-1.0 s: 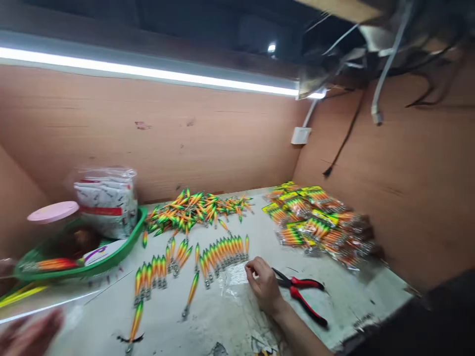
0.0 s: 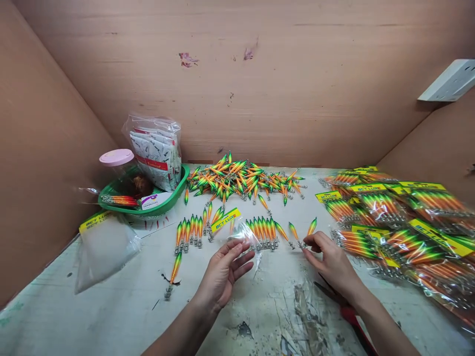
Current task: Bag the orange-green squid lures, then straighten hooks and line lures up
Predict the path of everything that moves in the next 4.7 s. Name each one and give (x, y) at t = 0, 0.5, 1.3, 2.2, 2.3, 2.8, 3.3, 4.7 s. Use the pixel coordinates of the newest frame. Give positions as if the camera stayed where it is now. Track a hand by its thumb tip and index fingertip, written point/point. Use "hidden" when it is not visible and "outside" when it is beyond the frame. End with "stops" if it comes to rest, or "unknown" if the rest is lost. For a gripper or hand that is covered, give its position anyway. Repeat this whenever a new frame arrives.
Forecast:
clear bag with yellow header: (236, 238) (244, 249) (245, 255) (249, 258) (249, 260) (243, 269) (245, 267) (240, 263)
orange-green squid lure: (311, 229) (295, 237) (257, 255) (241, 264) (242, 267) (238, 265) (234, 263) (230, 264)
orange-green squid lure: (294, 232) (294, 232) (294, 232) (294, 232) (294, 232) (293, 232) hidden (248, 252)
left hand: (242, 245)/(240, 243) (241, 244)/(247, 245) (254, 256)/(258, 251) (238, 251)/(251, 252) (239, 252)/(249, 255) (235, 252)/(247, 249) (237, 249)/(248, 249) (238, 254)/(247, 248)
right hand: (305, 248)/(305, 247) (313, 246)/(312, 246) (275, 292)/(264, 276) (270, 289)/(261, 278) (275, 289)/(267, 279) (303, 248)/(297, 245) unknown

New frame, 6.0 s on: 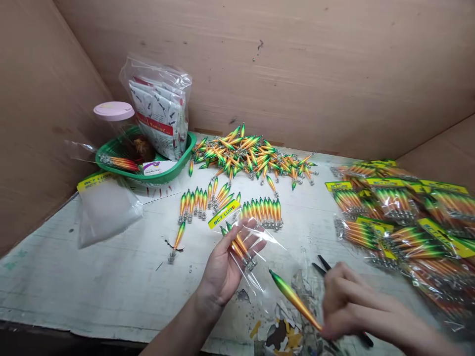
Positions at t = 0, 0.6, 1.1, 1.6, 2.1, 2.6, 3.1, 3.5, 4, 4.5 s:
clear bag with yellow header: (243, 246) (247, 250) (244, 252) (244, 248) (246, 252) (242, 255) (243, 251) (244, 253) (277, 269) (273, 265)
orange-green squid lure: (232, 245) (237, 251) (232, 251) (233, 248) (236, 255) (231, 255) (232, 252) (232, 256) (266, 264) (263, 267)
orange-green squid lure: (239, 240) (243, 246) (238, 247) (239, 244) (242, 251) (237, 252) (238, 248) (239, 252) (272, 264) (269, 267)
orange-green squid lure: (295, 300) (250, 240) (244, 243) (245, 241) (247, 247) (242, 248) (243, 244) (245, 249) (279, 263) (274, 266)
orange-green squid lure: (279, 213) (279, 213) (285, 216) (292, 301) (254, 242) (247, 243) (249, 240) (251, 245) (284, 263) (279, 266)
orange-green squid lure: (275, 212) (275, 212) (275, 212) (275, 212) (275, 212) (279, 215) (271, 229) (261, 247) (290, 264) (284, 266)
left hand: (238, 227)/(246, 220) (243, 232)/(251, 226) (241, 234)/(245, 227) (244, 231)/(248, 226) (249, 237)/(253, 232) (242, 238)/(245, 232) (246, 237)/(250, 231) (246, 241)/(253, 237) (292, 280)/(283, 262) (280, 299)/(268, 264)
right hand: (349, 351)/(332, 331) (292, 260)/(282, 260) (287, 227)/(286, 228) outside/(337, 341) (285, 268)/(281, 275) (283, 232)/(280, 230) unknown

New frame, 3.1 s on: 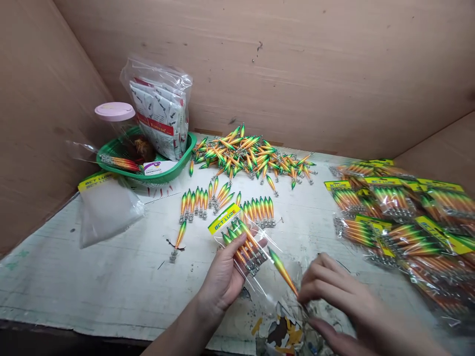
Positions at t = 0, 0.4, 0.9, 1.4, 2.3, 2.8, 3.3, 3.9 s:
clear bag with yellow header: (244, 249) (246, 251) (278, 267) (273, 263) (271, 262) (271, 265) (267, 266) (267, 274)
orange-green squid lure: (233, 250) (234, 254) (267, 262) (263, 264) (262, 265) (260, 266) (256, 268) (256, 272)
orange-green squid lure: (239, 246) (240, 250) (273, 261) (269, 264) (267, 263) (266, 266) (262, 268) (262, 272)
orange-green squid lure: (244, 242) (246, 247) (279, 261) (275, 264) (273, 263) (271, 266) (267, 269) (267, 272)
orange-green squid lure: (250, 238) (252, 243) (284, 260) (279, 264) (279, 264) (277, 267) (273, 270) (273, 272)
orange-green squid lure: (272, 227) (262, 244) (291, 261) (286, 263) (283, 264) (282, 268) (277, 271) (278, 273)
left hand: (247, 235)/(251, 229) (247, 239)/(254, 235) (292, 276)/(283, 260) (281, 295)/(269, 262) (273, 295)/(251, 247) (274, 296)/(249, 250) (233, 291)/(248, 273) (250, 318)/(253, 327)

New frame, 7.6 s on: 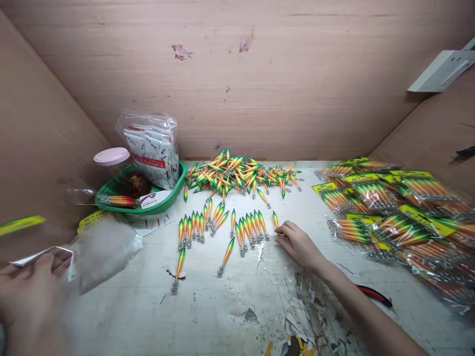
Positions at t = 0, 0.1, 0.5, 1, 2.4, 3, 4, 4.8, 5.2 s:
clear bag with yellow header: hidden (44, 261) (207, 243) (235, 247) (231, 259) (227, 266) (233, 264) (227, 261) (230, 267)
orange-green squid lure: (276, 222) (277, 223) (247, 281) (251, 269) (222, 273) (220, 268) (221, 268) (216, 269) (220, 272)
orange-green squid lure: (263, 223) (263, 223) (263, 223) (263, 223) (268, 220) (279, 243) (224, 259) (219, 260) (225, 265)
orange-green squid lure: (258, 224) (258, 224) (258, 224) (258, 224) (258, 224) (258, 224) (258, 224) (273, 300) (234, 257)
right hand: (278, 236)/(275, 236) (281, 243)/(277, 242) (269, 327)/(256, 321) (277, 308)/(261, 303) (271, 237)/(272, 238) (298, 274)/(294, 268) (277, 248)/(270, 244) (313, 331)/(304, 323) (266, 279)/(251, 275)

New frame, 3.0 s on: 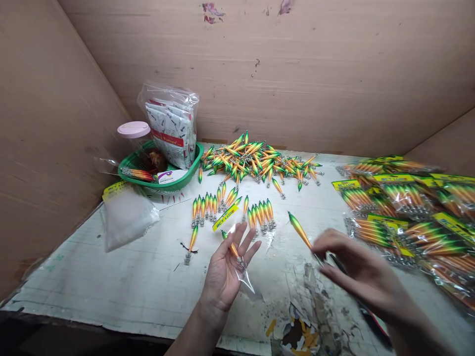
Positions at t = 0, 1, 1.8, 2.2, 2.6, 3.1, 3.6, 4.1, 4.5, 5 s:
orange-green squid lure: (300, 231) (238, 240) (232, 241) (238, 246) (234, 246) (230, 247) (239, 250) stops
orange-green squid lure: (270, 212) (270, 212) (289, 283) (250, 239) (239, 240) (235, 242) (244, 246) stops
orange-green squid lure: (266, 213) (266, 213) (266, 213) (266, 213) (266, 213) (288, 230) (253, 240) stops
left hand: (233, 234)/(239, 224) (237, 237)/(244, 228) (231, 233)/(237, 224) (238, 237)/(247, 227) (236, 235)/(242, 228) (235, 235)/(238, 229) (245, 238)/(251, 231) (245, 238)/(248, 232) (246, 238)/(250, 233) (249, 240)/(253, 234)
right hand: (315, 264)/(312, 257) (294, 237)/(287, 231) (330, 319)/(322, 309) (281, 264)/(267, 258) (287, 232)/(283, 229) (311, 260)/(302, 252) (286, 267)/(270, 262) (281, 263)/(271, 257) (279, 268)/(272, 260) (279, 263)/(271, 254)

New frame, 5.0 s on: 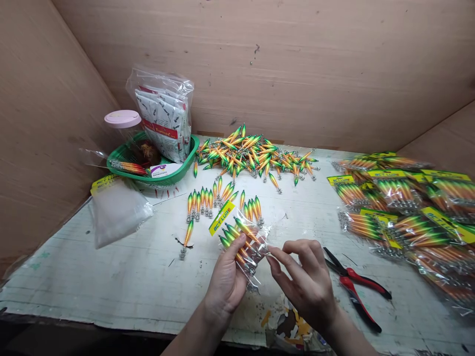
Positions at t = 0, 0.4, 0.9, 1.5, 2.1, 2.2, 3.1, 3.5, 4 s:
clear bag with yellow header: (242, 244) (233, 242) (232, 243) (241, 245) (245, 244) (250, 246) (281, 248) (280, 248) (276, 247)
orange-green squid lure: (231, 250) (221, 247) (221, 249) (230, 249) (235, 251) (240, 251) (271, 249) (271, 247) (268, 246)
orange-green squid lure: (237, 246) (226, 243) (227, 244) (235, 245) (241, 247) (246, 247) (276, 248) (276, 246) (272, 246)
orange-green squid lure: (242, 242) (231, 238) (232, 240) (241, 240) (246, 242) (251, 244) (282, 248) (282, 246) (277, 246)
orange-green squid lure: (249, 233) (234, 232) (236, 234) (246, 236) (251, 239) (256, 240) (288, 247) (287, 247) (282, 246)
orange-green squid lure: (258, 209) (258, 209) (265, 205) (262, 252) (259, 240) (263, 241) (297, 247) (296, 247) (291, 245)
left hand: (245, 235)/(249, 229) (232, 231)/(236, 225) (236, 234)/(237, 228) (247, 235)/(249, 231) (256, 238)/(255, 235) (263, 241)/(261, 238) (277, 279)/(282, 266) (279, 277)/(282, 268) (279, 275)/(274, 264)
right hand: (276, 258)/(268, 250) (274, 226)/(268, 222) (269, 223)/(265, 220) (289, 277)/(277, 275) (281, 264)/(284, 267) (282, 267)/(285, 267) (273, 285)/(272, 287) (272, 286)/(273, 294) (369, 277)/(364, 279)

